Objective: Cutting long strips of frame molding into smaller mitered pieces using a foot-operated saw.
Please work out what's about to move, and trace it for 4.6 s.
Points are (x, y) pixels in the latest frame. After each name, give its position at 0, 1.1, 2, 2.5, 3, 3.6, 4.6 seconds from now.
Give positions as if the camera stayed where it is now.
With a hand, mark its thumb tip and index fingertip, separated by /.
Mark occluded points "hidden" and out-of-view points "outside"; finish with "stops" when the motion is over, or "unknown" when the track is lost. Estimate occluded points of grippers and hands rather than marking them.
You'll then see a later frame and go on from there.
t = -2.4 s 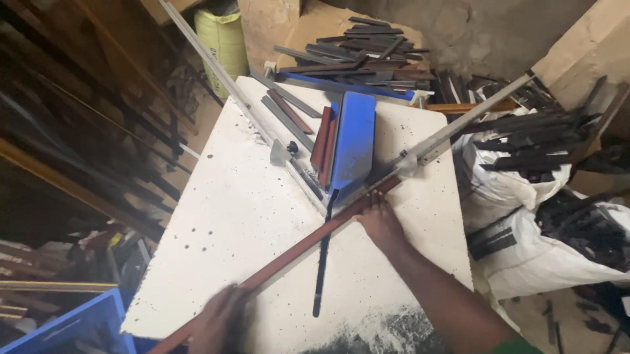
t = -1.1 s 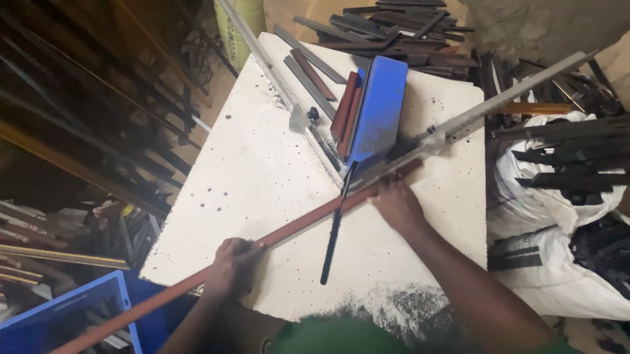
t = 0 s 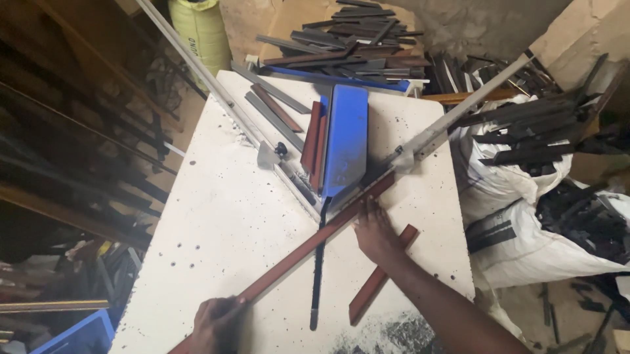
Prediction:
long red-brown molding strip: (285, 264) (216, 326) (263, 299) (276, 279) (278, 274) (237, 307) (270, 300)
short red-brown molding piece: hidden (375, 257) (397, 301) stops
left hand: (239, 313)/(246, 299) (244, 308)/(248, 317) (239, 338)/(244, 321) (244, 315)/(254, 296) (251, 307)/(259, 292) (254, 305)/(261, 291) (298, 297)/(306, 286)
right hand: (354, 225)/(366, 200) (367, 264)/(365, 241) (361, 240)/(361, 219) (366, 233)/(374, 211) (369, 223)/(379, 203) (353, 219)/(372, 204) (341, 265)/(351, 237)

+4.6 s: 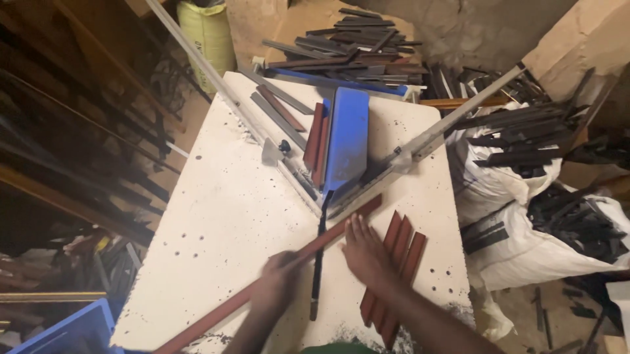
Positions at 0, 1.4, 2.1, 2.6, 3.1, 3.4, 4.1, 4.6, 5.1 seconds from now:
long red-brown molding strip: (271, 276) (246, 279) (281, 285) (277, 255) (231, 282) (227, 291) (261, 295) (273, 267) (222, 292)
short red-brown molding piece: hidden hidden hidden hidden hidden (362, 200) (389, 274) stops
left hand: (298, 272)/(305, 263) (247, 290)/(256, 272) (309, 270)/(311, 266) (237, 295)/(248, 278) (238, 288)/(249, 272) (241, 291)/(248, 275) (307, 276)/(312, 264) (238, 307)/(249, 289) (236, 282)/(248, 271)
right hand: (340, 246)/(350, 220) (349, 213)/(369, 189) (336, 260)/(351, 232) (357, 211)/(368, 188) (351, 208)/(363, 188) (352, 213)/(364, 198) (334, 266)/(347, 236) (358, 215)/(370, 191) (352, 207)/(369, 191)

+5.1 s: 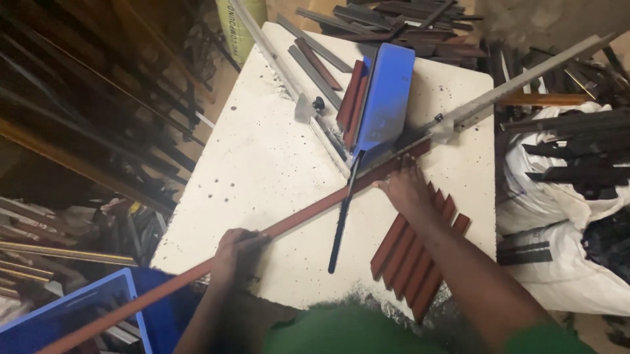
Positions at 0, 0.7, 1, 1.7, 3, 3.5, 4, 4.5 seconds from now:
long red-brown molding strip: (236, 252) (230, 273) (281, 265) (262, 253) (263, 275) (289, 243) (243, 257) (216, 282)
short red-brown molding piece: hidden (399, 245) (413, 263) stops
left hand: (250, 244)/(263, 235) (258, 261)/(265, 252) (321, 252)/(325, 243) (247, 283)/(256, 255) (319, 251)/(326, 245) (254, 268)/(259, 260) (237, 249)/(252, 247) (252, 267)/(260, 254)
right hand: (373, 184)/(393, 169) (367, 253)/(385, 222) (353, 246)/(373, 216) (372, 198)/(399, 171) (349, 252)/(367, 221) (382, 196)/(397, 174) (374, 188)/(395, 180) (377, 230)/(381, 199)

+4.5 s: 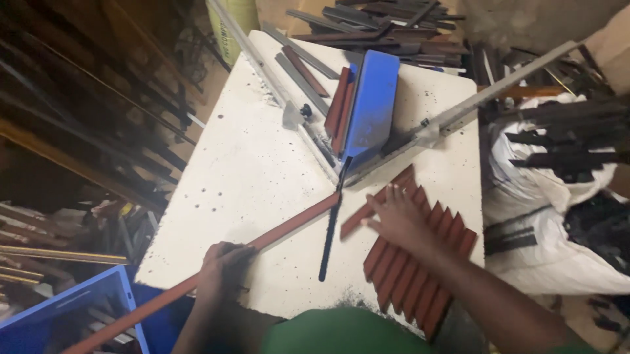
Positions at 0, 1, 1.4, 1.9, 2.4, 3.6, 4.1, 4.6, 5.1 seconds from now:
long red-brown molding strip: (207, 275) (271, 237) (258, 238) (215, 275) (291, 247) (315, 211) (290, 236) (353, 201) (373, 179)
short red-brown molding piece: (377, 202) (386, 234) stops
short red-brown molding piece: hidden hidden hidden (375, 206) (379, 225) stops
left hand: (242, 260)/(251, 247) (256, 268)/(258, 242) (249, 255)/(255, 240) (250, 260)/(261, 250) (316, 237)/(318, 228) (262, 253)/(266, 239) (273, 253)/(277, 243) (302, 215)/(305, 207) (240, 242)/(242, 229)
right hand: (365, 221)/(369, 192) (366, 197)/(381, 174) (364, 186)/(381, 175) (361, 218)/(366, 198) (350, 225)/(365, 201) (362, 193)/(384, 172) (401, 243)/(383, 235) (348, 224)/(366, 199) (369, 194)/(383, 171)

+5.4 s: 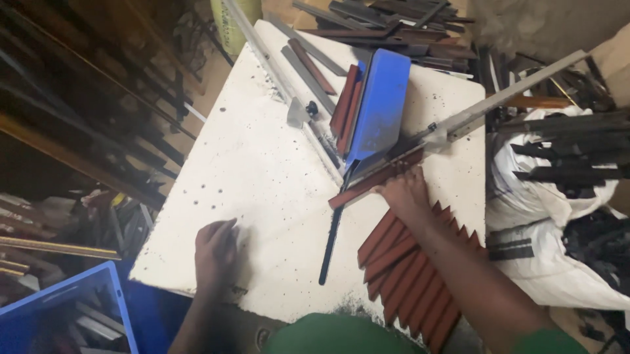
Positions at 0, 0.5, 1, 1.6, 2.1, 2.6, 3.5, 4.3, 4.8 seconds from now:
long red-brown molding strip: (376, 179) (388, 179) (373, 199) (304, 189) (307, 180) (310, 155) (210, 219) stops
short red-brown molding piece: (402, 248) (402, 248) (402, 248) (402, 248) (402, 248) (402, 248) (297, 198) (316, 181) (312, 168)
left hand: (233, 236)/(232, 222) (233, 237)/(233, 220) (232, 246)/(231, 227) (313, 193)/(313, 169) (321, 191)/(308, 155) (321, 161)/(312, 133) (307, 222)/(292, 193) (314, 191)/(306, 154) (317, 176)/(304, 143)
right hand: (372, 190)/(396, 171) (373, 186)/(396, 168) (418, 194)/(410, 184) (393, 237)/(398, 216) (444, 273)/(447, 247) (443, 250)/(447, 230) (361, 231)/(361, 216) (447, 273)/(458, 253) (426, 248)/(430, 231)

